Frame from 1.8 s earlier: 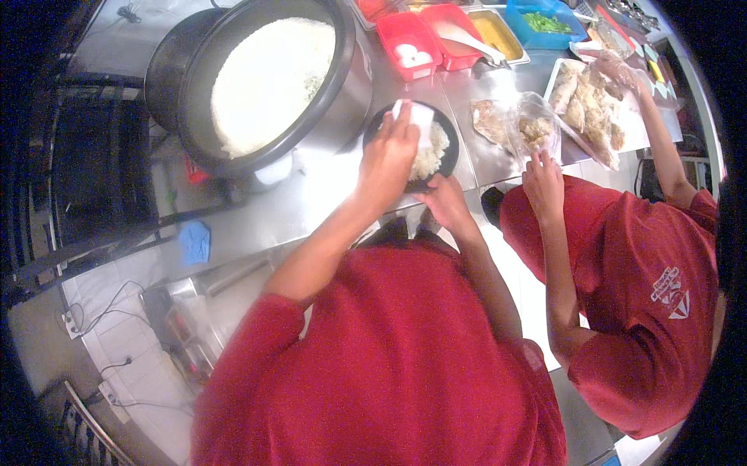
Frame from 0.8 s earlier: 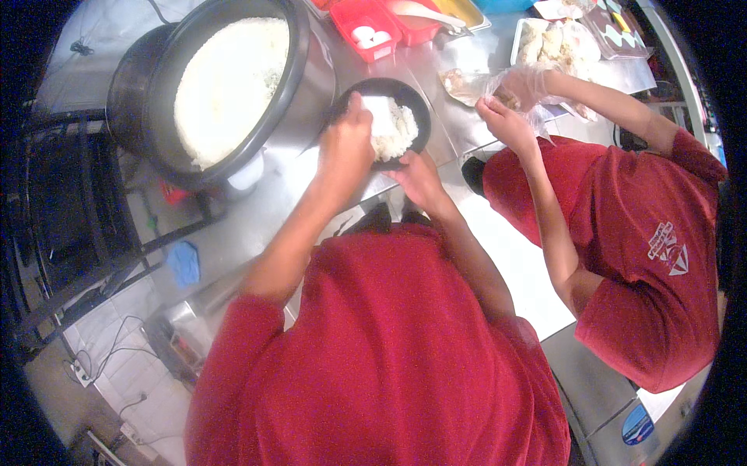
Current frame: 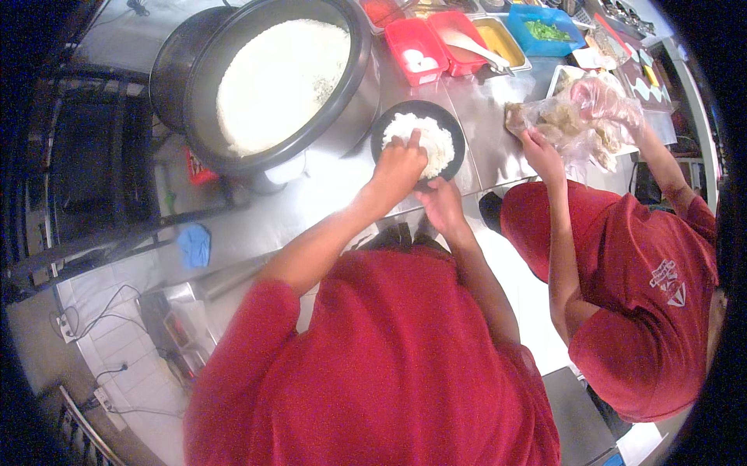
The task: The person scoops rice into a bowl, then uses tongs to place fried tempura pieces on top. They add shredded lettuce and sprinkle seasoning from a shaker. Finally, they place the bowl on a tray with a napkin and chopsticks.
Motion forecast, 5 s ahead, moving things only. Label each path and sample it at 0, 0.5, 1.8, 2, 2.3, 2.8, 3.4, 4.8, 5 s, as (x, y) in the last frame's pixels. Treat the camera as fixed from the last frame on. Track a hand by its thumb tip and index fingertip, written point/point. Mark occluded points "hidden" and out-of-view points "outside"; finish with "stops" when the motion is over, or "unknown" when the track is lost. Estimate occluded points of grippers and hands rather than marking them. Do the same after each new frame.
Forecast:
black bowl of rice: (418, 146) (420, 146) (440, 144) (431, 137) (430, 143) (433, 135) (441, 138) (432, 165) (430, 165)
white rice paddle: (418, 146) (425, 142) (434, 111) (442, 120) (463, 131) (442, 158) (446, 159) (392, 183) (393, 176)
left hand: (408, 164)/(412, 153) (406, 154)/(410, 143) (408, 161)/(414, 140) (423, 154)/(428, 144) (424, 163)/(429, 157) (413, 165)/(430, 123) (406, 173)/(464, 145) (354, 157)/(423, 153) (348, 151)/(425, 149)
right hand: (430, 181)/(426, 165) (431, 180)/(424, 164) (449, 185)/(469, 152) (451, 183)/(470, 143) (460, 187)/(466, 143) (453, 191)/(478, 139) (461, 189)/(466, 147) (509, 151)/(478, 130) (504, 156)/(473, 144)

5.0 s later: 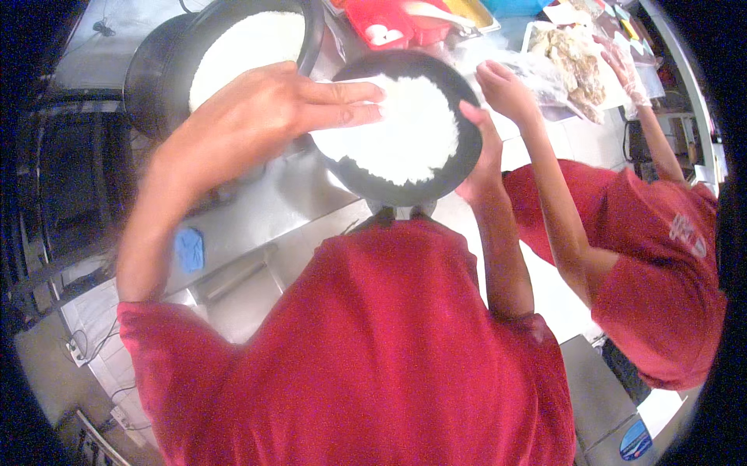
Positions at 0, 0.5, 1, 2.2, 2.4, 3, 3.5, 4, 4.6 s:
black bowl of rice: (397, 128) (432, 137) (427, 166) (217, 341) (213, 356) (205, 389) (204, 386) (223, 418) (247, 439)
white rice paddle: (348, 134) outside hidden hidden hidden hidden hidden hidden hidden
left hand: (301, 118)/(376, 102) (387, 18)/outside (375, 137)/(357, 107) (288, 398)/(286, 395) (289, 433)/(286, 432) (220, 432)/(217, 432) outside outside outside
right hand: (472, 106)/(439, 101) (492, 145)/(466, 127) (473, 158)/(453, 148) (200, 339)/(206, 328) (197, 355)/(202, 345) (201, 399)/(200, 383) (213, 392)/(198, 383) (218, 427)/(215, 414) (243, 448)/(242, 438)

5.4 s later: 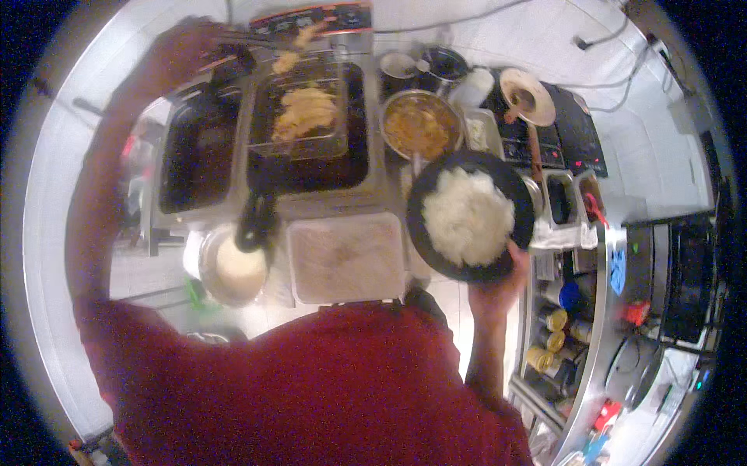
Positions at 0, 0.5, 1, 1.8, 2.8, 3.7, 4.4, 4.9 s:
black bowl of rice: (469, 216) (449, 176) (462, 181) (478, 182) (477, 191) (458, 185) (454, 185) (452, 179)
metal tongs: (249, 41) (465, 147) (505, 164) (285, 73) (281, 63) (455, 204) (399, 160) (283, 99)
tempura shrimp: (298, 47) (469, 139) (491, 162) (492, 157) (498, 170) (485, 160) (479, 164) (478, 158)
tempura shrimp: hidden hidden hidden hidden (315, 47) (486, 158) (451, 151) (450, 146)
left hand: (220, 47)/(230, 29) (318, 97)/(355, 66) (397, 114)/(421, 86) (250, 63)/(256, 54) (214, 71)/(218, 64) (383, 235)/(390, 197) (272, 166)/(279, 122) (257, 100)/(272, 84)
right hand: (516, 248)/(505, 225) (512, 183)/(482, 165) (531, 167)/(496, 149) (537, 183)/(510, 164) (529, 208)/(509, 184) (513, 203)/(492, 177) (509, 202)/(485, 177) unknown

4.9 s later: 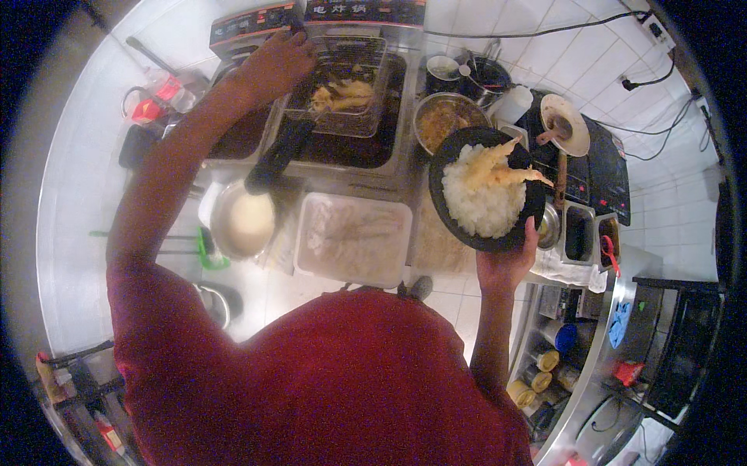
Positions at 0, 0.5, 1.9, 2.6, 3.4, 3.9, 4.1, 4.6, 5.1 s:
black bowl of rice: (470, 179) (469, 174) (478, 183) (485, 182) (489, 174) (492, 180) (499, 182) (498, 182) (487, 177)
metal tongs: (319, 66) (282, 54) (305, 56) (295, 57) (417, 181) (440, 192) (454, 198) (444, 205) (386, 105)
tempura shrimp: (499, 163) (499, 158) (507, 170) (513, 171) (522, 167) (525, 173) (532, 177) (532, 177) (514, 173)
tempura shrimp: (474, 145) (474, 141) (484, 151) (493, 148) (500, 143) (506, 147) (513, 149) (510, 150) (494, 147)
tempura shrimp: hidden (354, 63) (457, 137) (466, 135) (471, 128) (477, 132) (485, 134) (485, 133) (472, 136)
tempura shrimp: hidden hidden (345, 92) (343, 64) (448, 122) (458, 130) (465, 135) (464, 135) (442, 132)
left hand: (296, 67)/(312, 55) (242, 62)/(264, 45) (272, 51)/(278, 42) (249, 59)/(256, 50) (372, 253)/(371, 222) (394, 261)/(392, 224) (412, 267)/(409, 230) (401, 268)/(397, 230) (310, 119)/(309, 97)

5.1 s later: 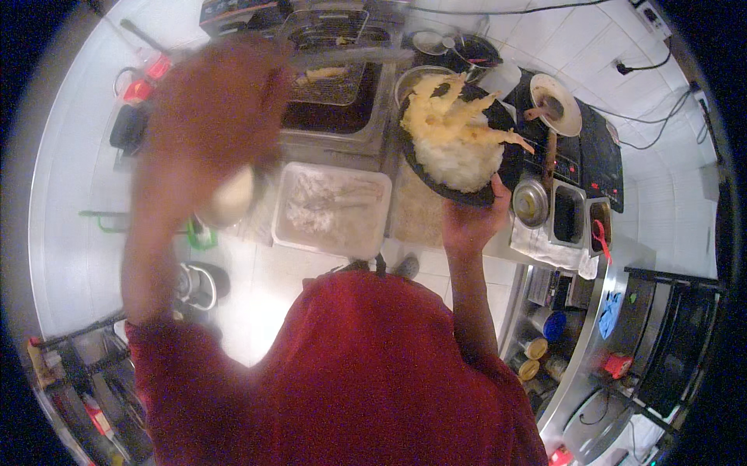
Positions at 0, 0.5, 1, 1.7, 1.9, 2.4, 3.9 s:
black bowl of rice: (462, 141) (462, 148) (464, 149) (454, 153) (452, 157) (450, 158) (532, 202)
metal tongs: (344, 57) (270, 47) (281, 28) (479, 101) (494, 115) (523, 148) (298, 26)
tempura shrimp: (491, 136) (494, 138) (497, 143) (485, 135) (482, 137) (478, 140) (554, 193)
tempura shrimp: (469, 111) (472, 112) (476, 116) (456, 127) (452, 130) hidden (535, 171)
tempura shrimp: (446, 99) (450, 102) (451, 107) (426, 115) (422, 118) hidden (520, 161)
tempura shrimp: (419, 100) (432, 108) (428, 111) (397, 112) (392, 117) hidden (503, 169)
tempura shrimp: (321, 75) (321, 75) (310, 48) (498, 112) (493, 112) (489, 119) (552, 179)
left hand: (268, 72)/(270, 53) (245, 40)/(255, 30) (243, 32)/(267, 22) (376, 63)/(388, 50) (415, 74)/(422, 61) (411, 119)/(414, 90) (250, 48)/(256, 36)
right hand: (498, 179)/(486, 154) (498, 182)/(492, 157) (499, 188)/(493, 164) (499, 183)/(484, 158) (496, 187)/(482, 162) (494, 184)/(477, 161) (562, 236)/(554, 210)

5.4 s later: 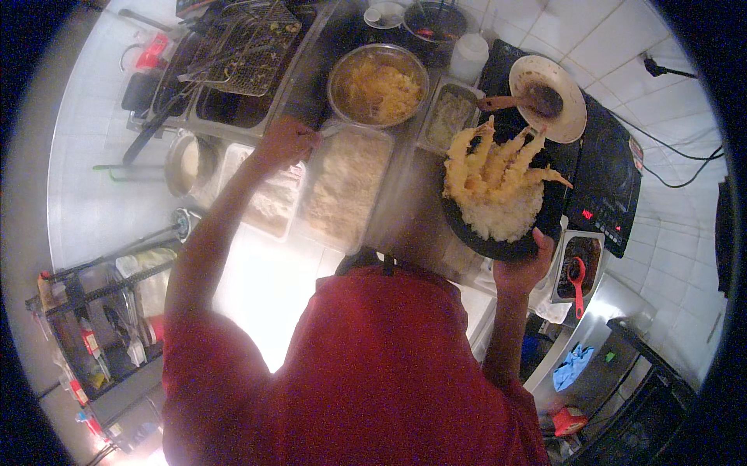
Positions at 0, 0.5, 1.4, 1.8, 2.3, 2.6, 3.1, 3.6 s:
black bowl of rice: (502, 192) (475, 158) (423, 111) (441, 107) (433, 113) (435, 115) (443, 114) (457, 119)
tempura shrimp: (533, 177) (510, 140) (452, 83) (470, 82) (465, 83) (469, 84) (475, 84) (494, 96)
tempura shrimp: (504, 154) (480, 119) (415, 71) (434, 66) (426, 66) (431, 69) (439, 67) (457, 75)
tempura shrimp: (481, 149) (453, 125) (388, 81) (405, 78) (395, 73) (398, 74) (408, 73) (426, 78)
tempura shrimp: (458, 156) (432, 129) (364, 91) (380, 87) (368, 85) (370, 86) (379, 84) (399, 86)
tempura shrimp: (523, 158) (498, 120) (432, 69) (450, 67) (443, 64) (447, 66) (456, 66) (474, 76)
metal skimmer ladle: (336, 123) (342, 123) (348, 65) (321, 82) (336, 65) (350, 66) (350, 61) (325, 69)
left hand: (319, 138)/(311, 153) (310, 155)/(314, 164) (294, 119)/(284, 100) (261, 144)/(252, 122) (277, 120)/(271, 97) (289, 117)/(286, 91) (283, 119)/(285, 91) (286, 133)/(285, 131)
right hand: (538, 234)/(528, 215) (520, 195)/(511, 185) (475, 129)/(458, 115) (490, 127)/(476, 114) (485, 129)/(465, 113) (487, 136)/(471, 117) (493, 135)/(477, 116) (488, 160)/(486, 152)

